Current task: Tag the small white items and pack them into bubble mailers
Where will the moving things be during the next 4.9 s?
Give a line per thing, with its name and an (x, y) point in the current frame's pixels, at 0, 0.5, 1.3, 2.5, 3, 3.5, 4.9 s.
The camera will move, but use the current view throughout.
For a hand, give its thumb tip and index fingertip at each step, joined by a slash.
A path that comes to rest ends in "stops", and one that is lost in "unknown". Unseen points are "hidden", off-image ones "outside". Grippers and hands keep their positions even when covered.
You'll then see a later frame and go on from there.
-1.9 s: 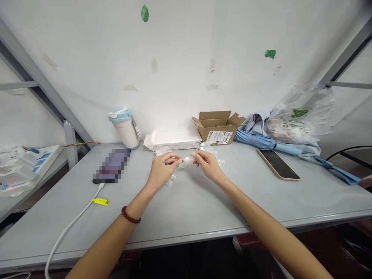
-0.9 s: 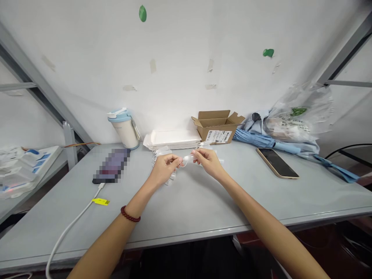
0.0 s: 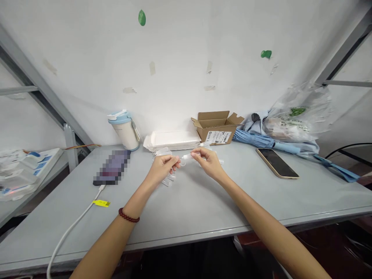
small white tag with string loop: (188, 157) (187, 157) (163, 150) stops
small white tag with string loop: hidden hidden (205, 145) (205, 148) (207, 147) (193, 151) (189, 156)
left hand: (180, 157)/(181, 164) (182, 158)/(181, 167) (156, 151)/(157, 154) (153, 148)/(156, 151) (157, 148)/(159, 149) (177, 158)/(180, 158) (179, 159)/(180, 164)
right hand: (192, 153)/(191, 155) (191, 157)/(190, 153) (205, 148)/(203, 144) (211, 148)/(206, 146) (212, 148)/(207, 145) (199, 148)/(197, 147) (195, 154)/(193, 153)

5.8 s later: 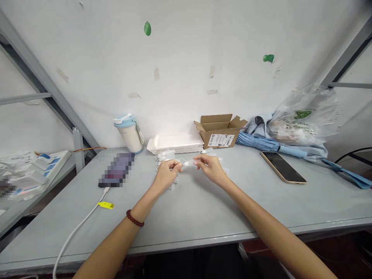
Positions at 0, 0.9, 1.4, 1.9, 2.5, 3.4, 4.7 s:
small white tag with string loop: (189, 164) (189, 165) (189, 162) (170, 151) (168, 153) hidden hidden
small white tag with string loop: hidden hidden hidden (208, 156) (208, 155) (203, 153) (193, 160)
left hand: (183, 163)/(182, 170) (183, 164)/(181, 171) (179, 156)/(181, 166) (163, 150)/(163, 156) (158, 152)/(159, 153) (170, 154)/(171, 157) (185, 164)/(185, 170)
right hand: (195, 162)/(193, 161) (195, 164)/(192, 162) (193, 162)/(193, 160) (208, 152)/(207, 151) (213, 157)/(209, 155) (208, 151)/(206, 150) (200, 153)/(199, 156)

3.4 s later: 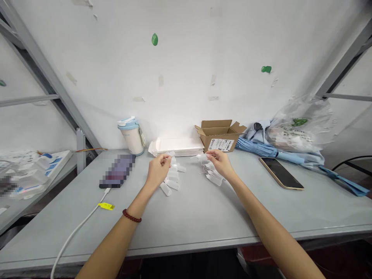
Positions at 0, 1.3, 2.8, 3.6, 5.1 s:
small white tag with string loop: (203, 157) (194, 163) (188, 168) (188, 168) (167, 156)
left hand: (171, 157)/(172, 160) (186, 167)/(185, 173) (182, 166)/(179, 172) (182, 168)/(180, 174) (158, 157)/(159, 156)
right hand: (208, 155)/(206, 154) (200, 156)/(200, 160) (194, 164)/(195, 170) (194, 165)/(194, 170) (215, 164)/(211, 161)

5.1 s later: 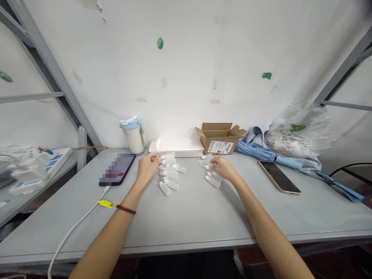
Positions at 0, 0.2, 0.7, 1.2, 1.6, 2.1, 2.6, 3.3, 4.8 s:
small white tag with string loop: (209, 167) (210, 166) (209, 166) (200, 164) (198, 166) (195, 168) (194, 168) (193, 172) (194, 173)
small white tag with string loop: (213, 181) (213, 181) (208, 184) (202, 191) stops
left hand: (158, 158)/(159, 157) (160, 157)/(160, 153) (171, 162)/(174, 160) (183, 168)/(185, 166) (187, 168)/(187, 171) (188, 166)/(187, 171) (188, 166)/(186, 171) (188, 170)/(185, 177) (189, 172)/(186, 179)
right hand: (214, 166)/(210, 163) (211, 165)/(211, 166) (209, 165)/(207, 164) (199, 159)/(199, 167) (196, 161)/(197, 169) (194, 163)/(195, 171) (193, 164)/(193, 171) (191, 168)/(191, 174) (192, 168)/(193, 174)

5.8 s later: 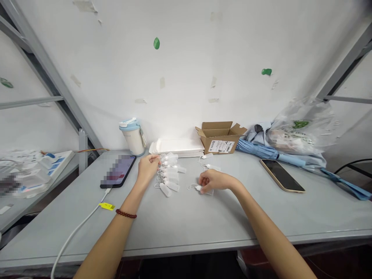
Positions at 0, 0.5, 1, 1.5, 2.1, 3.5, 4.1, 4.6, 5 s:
small white tag with string loop: (203, 190) (198, 174) (195, 174) stops
left hand: (160, 158)/(161, 157) (183, 167)/(183, 169) (187, 169)/(184, 177) stops
right hand: (202, 193)/(201, 188) (197, 176)/(196, 175) stops

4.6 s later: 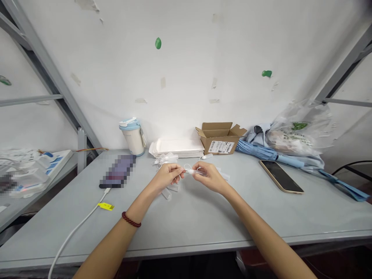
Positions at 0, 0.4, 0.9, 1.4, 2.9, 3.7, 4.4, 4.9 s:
small white tag with string loop: (194, 173) (194, 173) (193, 175) (193, 175) (174, 160) (171, 158) hidden hidden
small white tag with string loop: hidden hidden hidden hidden (212, 168) (211, 167) (207, 161) (195, 168)
left hand: (187, 168)/(184, 176) (187, 170)/(184, 179) (187, 173)/(185, 180) (188, 173)/(185, 179) (168, 159)/(166, 164) (161, 161)/(160, 167) (166, 157)/(161, 167) (183, 169)/(185, 164)
right hand: (194, 174)/(193, 174) (194, 175)/(193, 176) (195, 178)/(193, 177) (194, 178)/(192, 177) (212, 164)/(211, 161) (211, 169)/(208, 165) (206, 162)/(204, 158) (195, 164)/(194, 164)

